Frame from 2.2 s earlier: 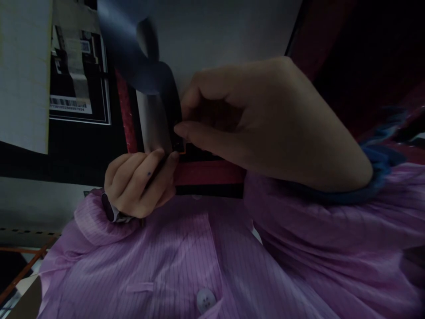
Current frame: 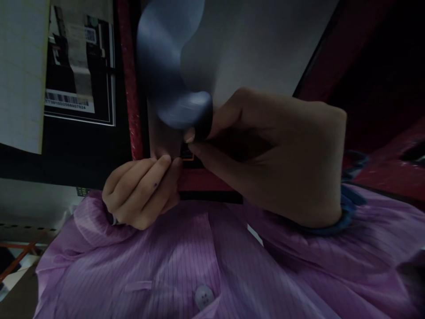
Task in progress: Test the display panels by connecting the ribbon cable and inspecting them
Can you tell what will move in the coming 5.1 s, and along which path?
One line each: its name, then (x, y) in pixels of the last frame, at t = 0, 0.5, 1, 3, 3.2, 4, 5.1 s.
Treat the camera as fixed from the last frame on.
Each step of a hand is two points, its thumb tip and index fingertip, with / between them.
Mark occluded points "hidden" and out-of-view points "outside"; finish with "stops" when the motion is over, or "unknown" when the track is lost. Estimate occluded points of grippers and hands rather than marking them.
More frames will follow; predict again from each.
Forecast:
curved dark ribbon cable: (161, 66) (159, 70) (156, 59) hidden hidden hidden hidden

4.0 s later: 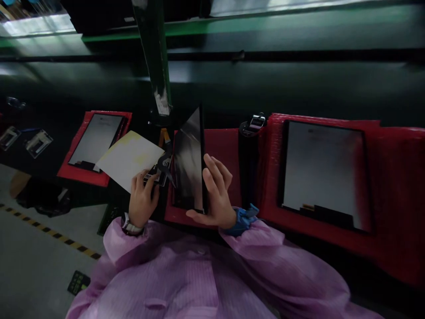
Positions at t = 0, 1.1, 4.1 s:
black-framed display panel: (189, 161) (184, 168) (184, 140)
left hand: (157, 185)/(158, 174) (168, 190)/(167, 177) (154, 139)/(166, 142)
right hand: (183, 211)/(206, 172) (182, 212)/(201, 177) (209, 167)/(229, 130)

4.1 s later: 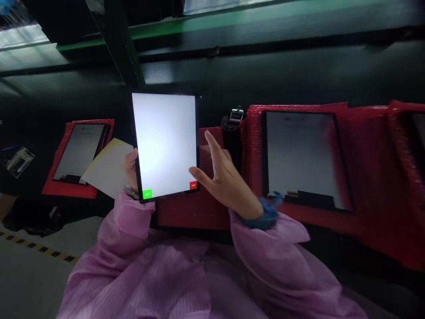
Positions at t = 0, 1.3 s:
black-framed display panel: (166, 144) (175, 151)
left hand: (135, 147)/(147, 148) (141, 154)/(151, 151)
right hand: (191, 169)/(207, 130) (188, 169)/(182, 147)

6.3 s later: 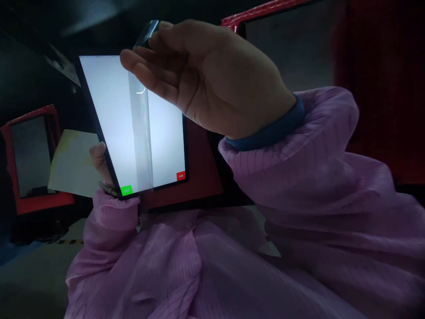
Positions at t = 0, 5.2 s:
clear protective film: (141, 120) (125, 69)
left hand: (97, 139)/(103, 118) (85, 141)/(121, 117)
right hand: (163, 33)/(158, 42) (142, 87)/outside

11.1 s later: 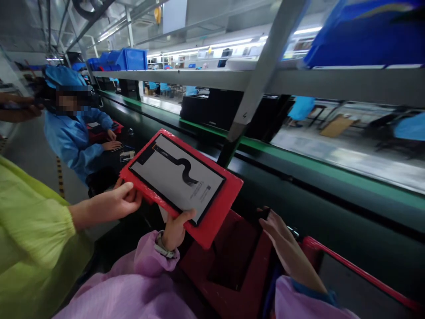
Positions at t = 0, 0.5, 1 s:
black-framed display panel: (234, 251) (264, 284) (260, 287)
display panel on red bubble sleeve: (179, 180) (219, 197) (227, 204)
left hand: (192, 211)/(187, 209) (219, 237)/(215, 226) (221, 241)/(217, 229)
right hand: (260, 218)/(262, 203) (275, 230)/(268, 221) (269, 228)/(267, 228)

